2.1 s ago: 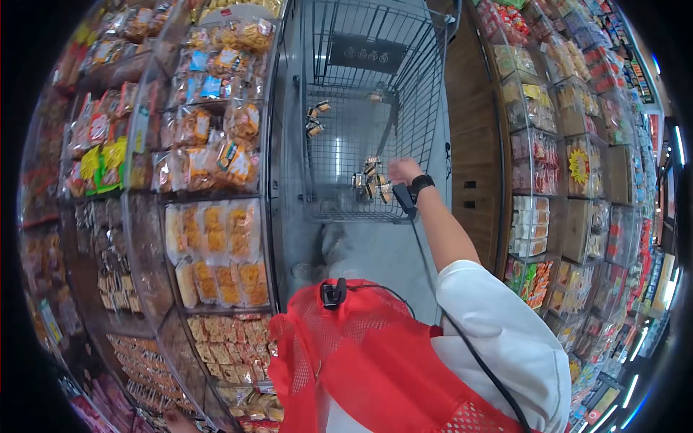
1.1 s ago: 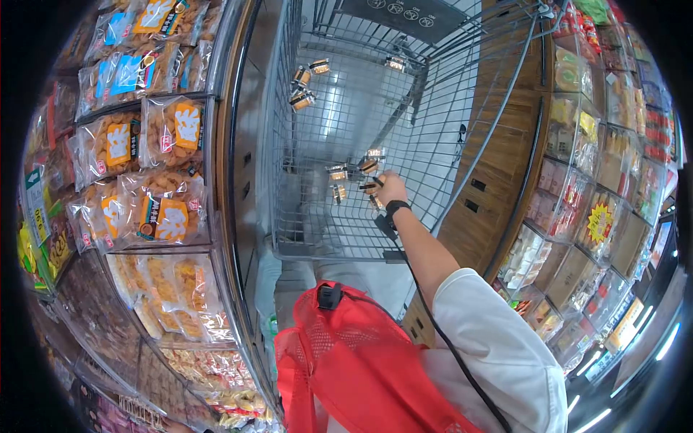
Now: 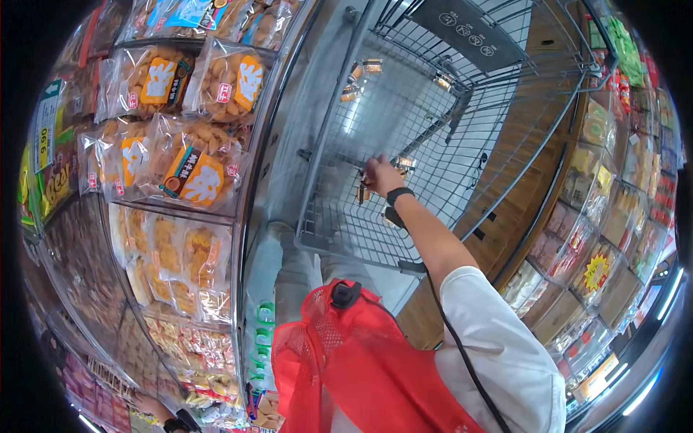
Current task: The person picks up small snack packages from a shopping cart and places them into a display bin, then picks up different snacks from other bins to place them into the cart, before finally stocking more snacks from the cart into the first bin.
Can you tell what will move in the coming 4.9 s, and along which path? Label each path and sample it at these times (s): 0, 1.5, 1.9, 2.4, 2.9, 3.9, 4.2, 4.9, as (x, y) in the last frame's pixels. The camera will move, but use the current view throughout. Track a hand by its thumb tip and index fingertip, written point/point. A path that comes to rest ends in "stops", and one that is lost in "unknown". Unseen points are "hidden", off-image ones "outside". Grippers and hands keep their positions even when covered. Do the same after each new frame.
first bunch of small wrapped brown cakes: (368, 182) (355, 262) (141, 428) (138, 387) (133, 388) (139, 402) (140, 397) (140, 402)
left hand: (133, 389)/(128, 384) (134, 395)/(131, 393) (136, 402)/(132, 397) (148, 422)/(129, 424) (145, 412)/(127, 412) (144, 413)/(136, 415) (146, 409)/(135, 409) (143, 403)/(131, 403)
right hand: (369, 186)/(370, 165) (331, 282)/(343, 238) outside/(145, 432) (131, 399)/(138, 397) (124, 382)/(130, 378) (143, 408)/(128, 404) (143, 405)/(128, 401) (142, 415)/(131, 408)

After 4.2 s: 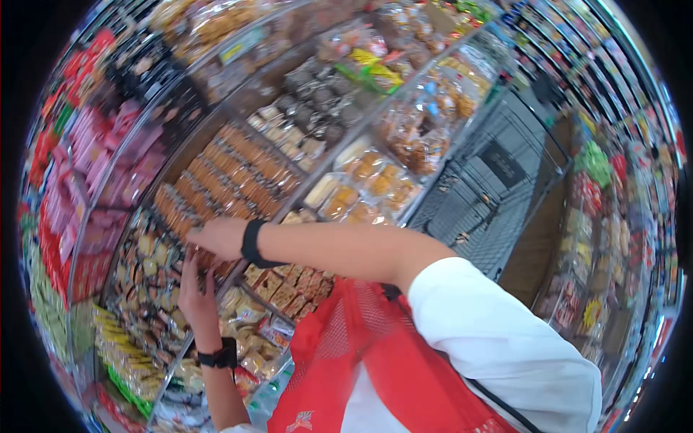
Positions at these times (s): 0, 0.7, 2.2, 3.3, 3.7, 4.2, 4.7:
second bunch of small wrapped brown cakes: (463, 235) (463, 235) (465, 228) (465, 229) (449, 185) (448, 191) (494, 194)
left hand: (206, 273)/(195, 257) (205, 268)/(196, 249) (257, 240)/(227, 221) (248, 252)/(223, 237) (241, 261)/(217, 246) (208, 274)/(184, 260) (215, 261)/(204, 239)
right hand: (215, 263)/(198, 241) (224, 255)/(215, 239) (463, 237)/(463, 233) (461, 235)/(464, 231) (446, 193)/(446, 184) (442, 199)/(445, 190) (480, 199)/(489, 192)

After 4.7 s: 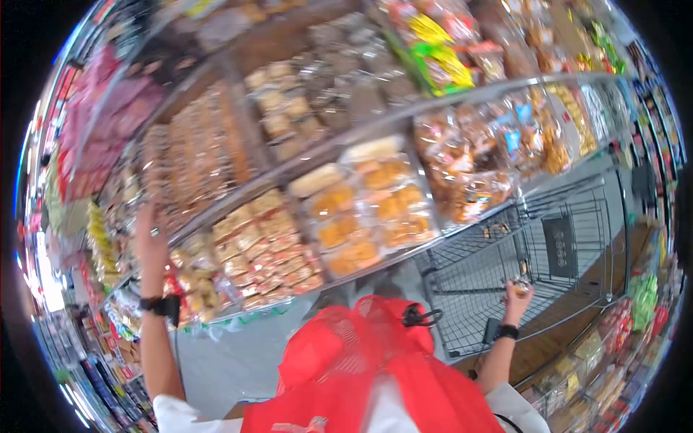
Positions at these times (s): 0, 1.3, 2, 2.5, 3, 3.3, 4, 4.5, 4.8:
second bunch of small wrapped brown cakes: (522, 288) (173, 171) (177, 188) (164, 216) (163, 210) (151, 228) (151, 233) stops
left hand: (162, 221)/(155, 200) (152, 231)/(138, 221) (152, 231)/(138, 221) (153, 230)/(139, 221) (153, 230)/(139, 220) (153, 231)/(138, 221) (149, 243)/(136, 229) (151, 243)/(140, 228) (149, 241)/(139, 216)
right hand: (505, 281)/(522, 278) (187, 176)/(171, 157) (186, 186)/(172, 171) (176, 218)/(162, 208) (169, 218)/(169, 203) (158, 232)/(151, 224) (160, 241)/(149, 232) (162, 233)/(157, 229) (154, 206)/(152, 200)

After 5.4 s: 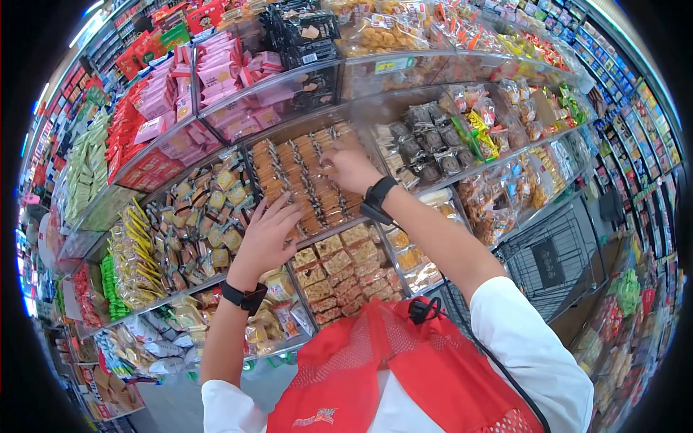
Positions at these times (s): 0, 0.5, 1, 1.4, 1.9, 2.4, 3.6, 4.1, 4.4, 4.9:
single wrapped brown cake: (326, 165) (351, 219) (335, 210) (288, 137) (270, 138) hidden hidden hidden hidden hidden
left hand: (293, 241)/(302, 213) (333, 219)/(343, 206) (334, 226)/(320, 204) (310, 219)/(295, 191) (306, 219)/(295, 200) (313, 221)/(300, 199) (510, 256)/(513, 248) stops
right hand: (333, 174)/(325, 158) (366, 230)/(345, 220) (344, 218)/(342, 197) (294, 140)/(290, 132) (278, 143)/(273, 138) (355, 149)/(350, 141) (522, 289)/(528, 283) (518, 281)/(522, 276) (515, 269)/(516, 261) (509, 264)/(512, 260)

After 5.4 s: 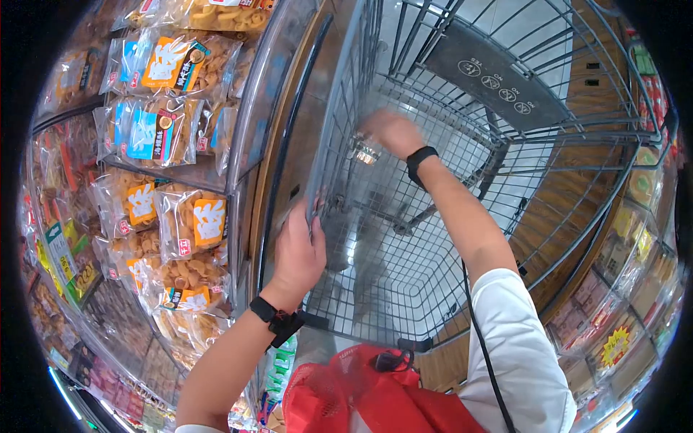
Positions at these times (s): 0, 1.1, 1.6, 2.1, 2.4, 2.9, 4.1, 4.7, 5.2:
gray wire shopping cart: (433, 184) (446, 173) (457, 159) (428, 180) stops
third bunch of small wrapped brown cakes: (365, 146) (357, 156) (433, 280) outside outside (155, 432) (117, 370) (115, 362) (116, 360)
left hand: (317, 222)/(310, 195) (321, 227)/(315, 201) (315, 261)/(289, 225) outside outside outside (116, 371)/(115, 369) (119, 384)/(114, 379) (121, 376)/(112, 371)
right hand: (376, 136)/(366, 128) (361, 162)/(369, 148) (409, 290)/(432, 252) outside outside outside (122, 386)/(110, 378) (120, 375)/(108, 371) (120, 381)/(110, 377)

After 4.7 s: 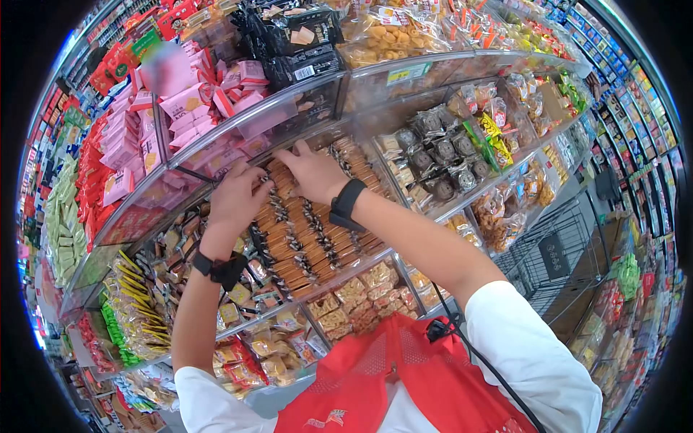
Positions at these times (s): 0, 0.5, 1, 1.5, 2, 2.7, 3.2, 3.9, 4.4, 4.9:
gray wire shopping cart: (541, 260) (541, 260) (541, 260) (541, 260) (541, 260) (521, 295) (510, 314) (484, 347) (459, 364) (435, 418)
third bunch of small wrapped brown cakes: (279, 176) (278, 176) (265, 183) stops
left hand: (268, 188)/(262, 175) (280, 192)/(272, 171) (279, 192)/(269, 168) (336, 329)/(342, 321) (369, 429)/(369, 427) outside outside outside outside outside
right hand: (295, 191)/(285, 163) (302, 193)/(298, 170) outside outside (518, 324)/(516, 320) (486, 358)/(493, 342) (466, 374)/(468, 364) (413, 398)/(414, 391) (403, 408)/(402, 404) (329, 393)/(327, 384)

